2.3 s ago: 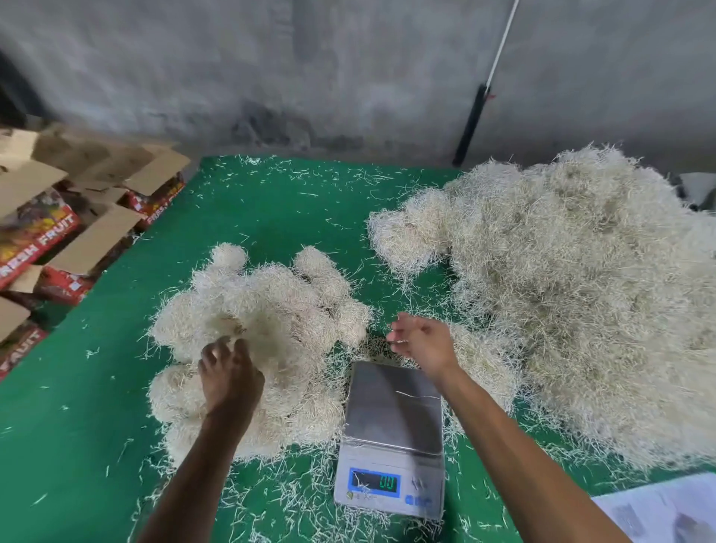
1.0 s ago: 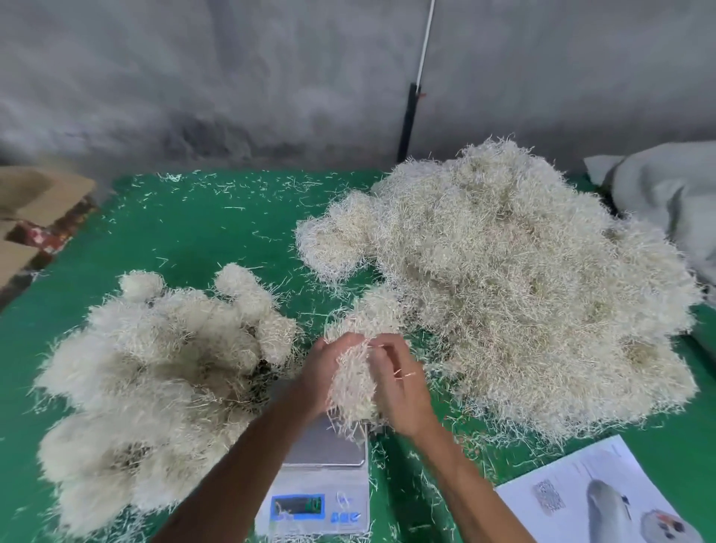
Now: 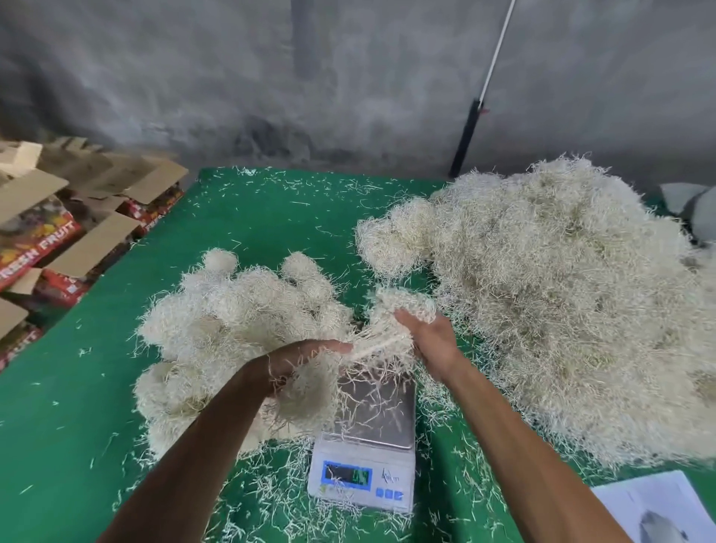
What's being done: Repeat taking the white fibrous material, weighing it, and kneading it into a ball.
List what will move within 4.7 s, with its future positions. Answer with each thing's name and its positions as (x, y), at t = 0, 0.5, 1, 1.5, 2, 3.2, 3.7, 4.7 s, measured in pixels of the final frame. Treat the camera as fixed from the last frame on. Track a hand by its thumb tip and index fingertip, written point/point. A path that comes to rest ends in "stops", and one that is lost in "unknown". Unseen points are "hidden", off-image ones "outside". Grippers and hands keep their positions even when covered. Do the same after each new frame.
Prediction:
white fiber clump: (319, 381) (342, 370) (364, 361) (368, 350) (369, 389) stops
small white fiber tuft: (401, 313) (472, 307) (459, 342) (459, 342) (459, 342) (441, 337) (438, 342) (361, 301)
right hand: (392, 307)/(431, 308) (474, 302)/(499, 322) (367, 318)/(362, 334) (356, 322)/(389, 301) (387, 341)/(404, 341) (422, 345)/(438, 318) (434, 360)/(438, 334) (373, 287)/(386, 273)

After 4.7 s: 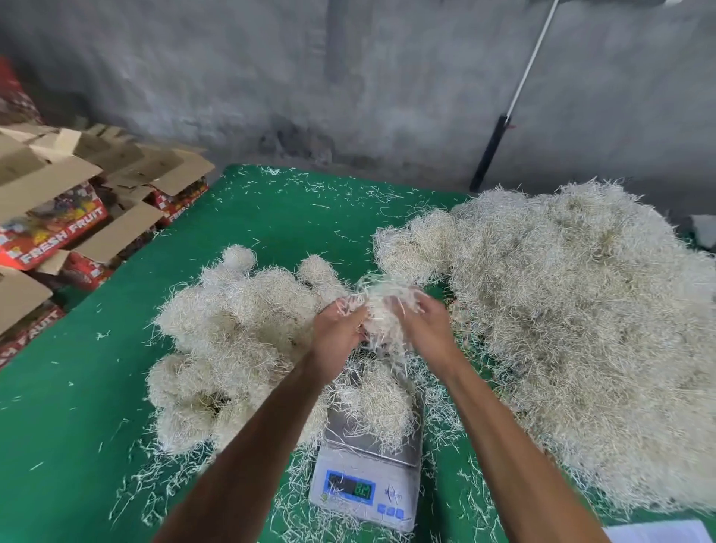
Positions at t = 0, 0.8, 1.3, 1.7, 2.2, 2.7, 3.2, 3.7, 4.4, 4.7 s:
small white fiber tuft: (381, 313) (398, 304) (405, 308) (459, 316) (486, 333) hidden hidden hidden hidden hidden
left hand: (364, 312)/(360, 306) (334, 286)/(331, 294) (307, 304)/(284, 301) (397, 356)/(379, 346) (324, 308)/(322, 322) (379, 307)/(380, 314) (362, 372)/(365, 332) (357, 375)/(346, 386) (336, 363)/(322, 389) (335, 365)/(322, 389)
right hand: (394, 300)/(406, 286) (457, 302)/(476, 298) (498, 318)/(517, 321) (502, 319)/(501, 321) (507, 325)/(527, 328) (441, 314)/(444, 327) (402, 345)/(402, 338) (388, 361)/(390, 360) (426, 344)/(423, 372) (429, 344)/(420, 369)

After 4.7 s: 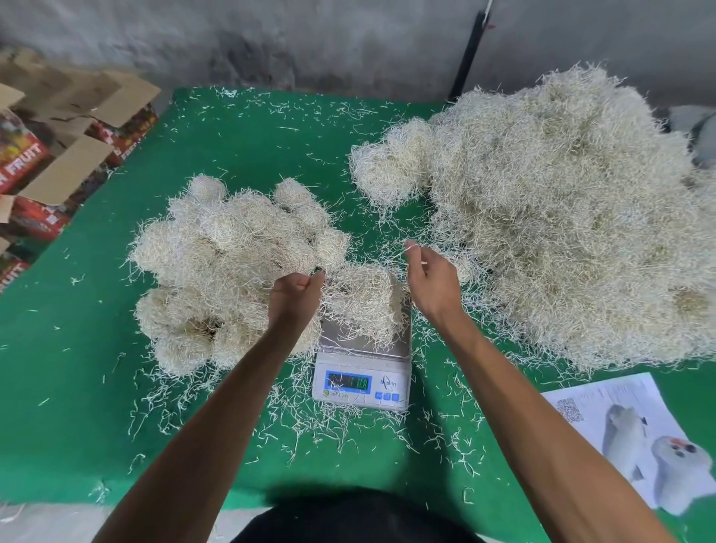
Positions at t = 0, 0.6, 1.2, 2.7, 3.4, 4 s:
left hand: (322, 273)/(312, 298) (336, 274)/(335, 295) (369, 223)/(376, 223) (306, 222)/(285, 225) (346, 238)/(338, 251) (337, 267)/(336, 263)
right hand: (413, 240)/(405, 268) (361, 282)/(382, 284) (374, 224)/(368, 221) (428, 216)/(430, 231) (471, 246)/(490, 236) (449, 272)/(471, 257)

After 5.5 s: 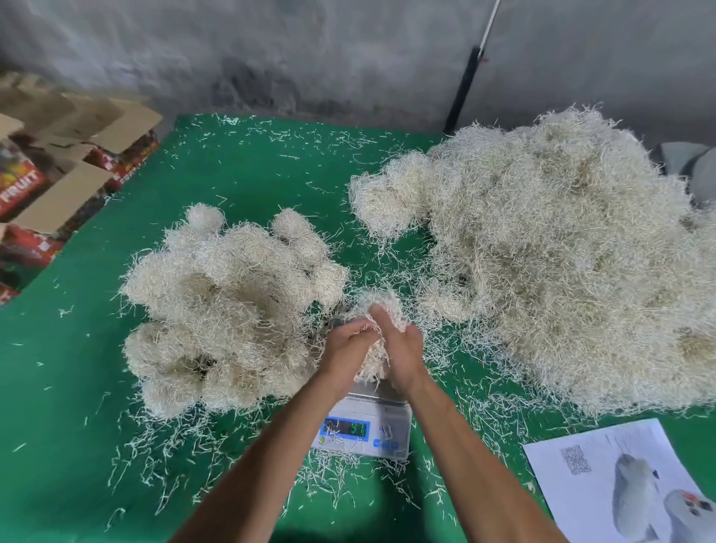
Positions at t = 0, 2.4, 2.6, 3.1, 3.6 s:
white fiber clump: (374, 334) (260, 289) (259, 257) (265, 264) hidden
left hand: (379, 331)/(378, 317) (242, 266)/(273, 268) (218, 257)/(277, 274) (293, 287)/(310, 291) (395, 285)/(394, 286)
right hand: (375, 304)/(400, 317) (245, 289)/(243, 265) (249, 234)/(254, 228) (341, 260)/(338, 244) (436, 309)/(456, 287)

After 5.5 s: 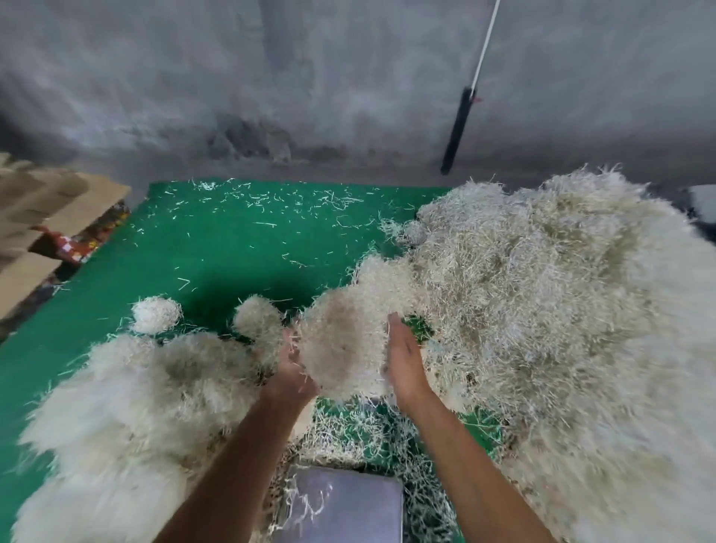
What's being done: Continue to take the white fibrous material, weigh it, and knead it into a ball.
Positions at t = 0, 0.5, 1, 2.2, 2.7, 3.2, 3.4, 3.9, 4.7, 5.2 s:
fluffy white fiber clump: (345, 341) (346, 396) (391, 423) (338, 472) outside outside outside outside (335, 528) (345, 437)
right hand: (394, 315)/(389, 312) (403, 339)/(405, 330) (477, 332)/(463, 331) (379, 443)/(417, 396) (350, 536)/(360, 523) outside/(418, 531) outside/(431, 513) (386, 537)/(434, 497) (370, 496)/(407, 456) (429, 419)/(449, 398)

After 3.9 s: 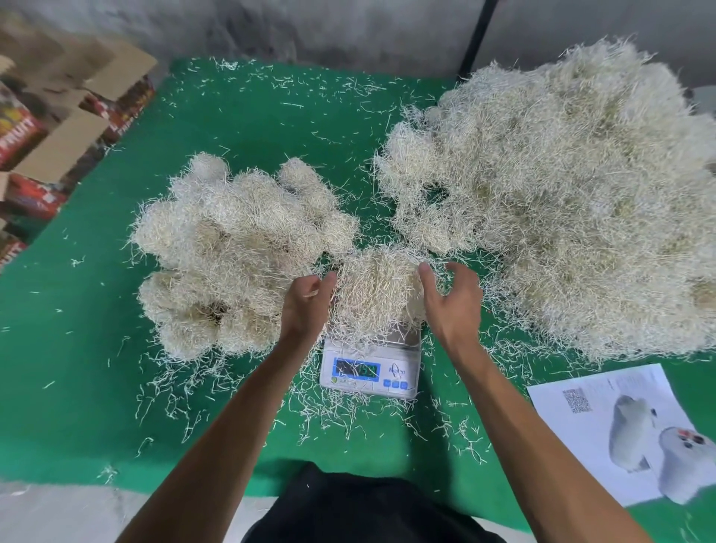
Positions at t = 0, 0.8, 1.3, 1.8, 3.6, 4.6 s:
fluffy white fiber clump: (377, 293) (389, 263) (393, 220) (466, 229) (535, 215) (412, 236)
left hand: (332, 272)/(329, 291) (381, 231)/(353, 235) (344, 218)/(326, 208) (291, 223)/(283, 223) (364, 202)/(361, 206) (398, 204)/(399, 213)
right hand: (425, 263)/(452, 262) (414, 242)/(435, 238) (455, 206)/(467, 205) (528, 224)/(530, 223) (539, 235)/(540, 228) (451, 196)/(426, 234)

